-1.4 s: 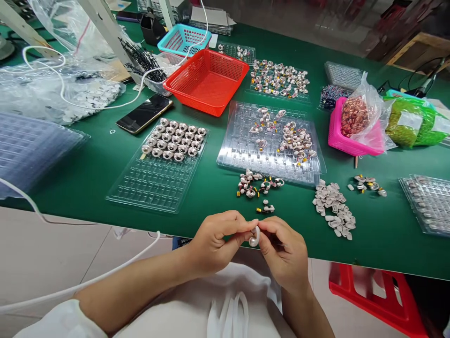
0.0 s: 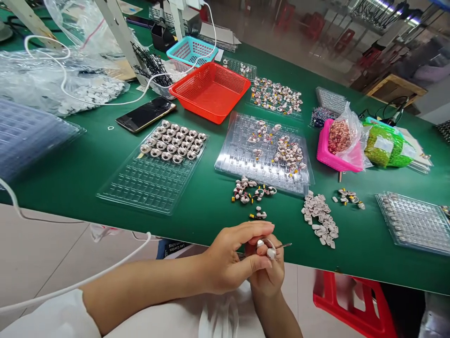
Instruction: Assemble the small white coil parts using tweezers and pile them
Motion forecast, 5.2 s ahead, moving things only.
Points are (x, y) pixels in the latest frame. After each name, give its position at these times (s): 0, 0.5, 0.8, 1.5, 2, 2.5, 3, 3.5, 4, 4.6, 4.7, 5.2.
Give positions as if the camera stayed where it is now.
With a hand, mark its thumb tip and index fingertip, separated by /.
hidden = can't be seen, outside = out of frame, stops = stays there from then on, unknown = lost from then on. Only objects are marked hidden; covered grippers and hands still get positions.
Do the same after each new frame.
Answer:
white curved coil part: (266, 249) (246, 225) (211, 190) (188, 158) (188, 162) stops
white coil part with yellow-black battery: (259, 215) (259, 215) (259, 215) (259, 215) (257, 216) (262, 225) (259, 227) (261, 231) (260, 240) (265, 231) (262, 230) (257, 227)
dark metal tweezers: (280, 247) (254, 236) (248, 232) (278, 231) (271, 226) (281, 231) (279, 239) (278, 240) (272, 252) (278, 246) (276, 245) (271, 240)
left hand: (266, 262)/(277, 231) (245, 239)/(247, 230) (201, 192)/(211, 192) (182, 167)/(194, 167) (245, 225)/(256, 212) (259, 232)/(263, 225) (248, 225)/(252, 223) (257, 233)/(251, 229) (246, 232)/(254, 231) (254, 230)/(271, 226) (256, 229)/(267, 220) (255, 226)/(259, 221)
right hand: (265, 252)/(255, 250) (243, 230)/(240, 219) (240, 226)/(236, 208) (268, 221)/(264, 215) (261, 220)/(257, 217) (266, 226)/(261, 223) (260, 232)/(258, 231) (262, 234)/(261, 236) (258, 246)/(258, 246) (265, 237)/(260, 230) (265, 235)/(259, 230) (260, 234)/(255, 227)

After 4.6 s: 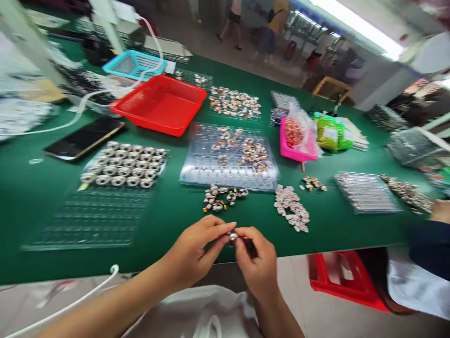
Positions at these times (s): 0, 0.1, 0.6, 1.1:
dark metal tweezers: (250, 247) (248, 247) (242, 243) (246, 241)
left hand: (223, 238)/(239, 229) (225, 236)/(235, 224) (224, 233)/(228, 227) (222, 234)/(228, 228)

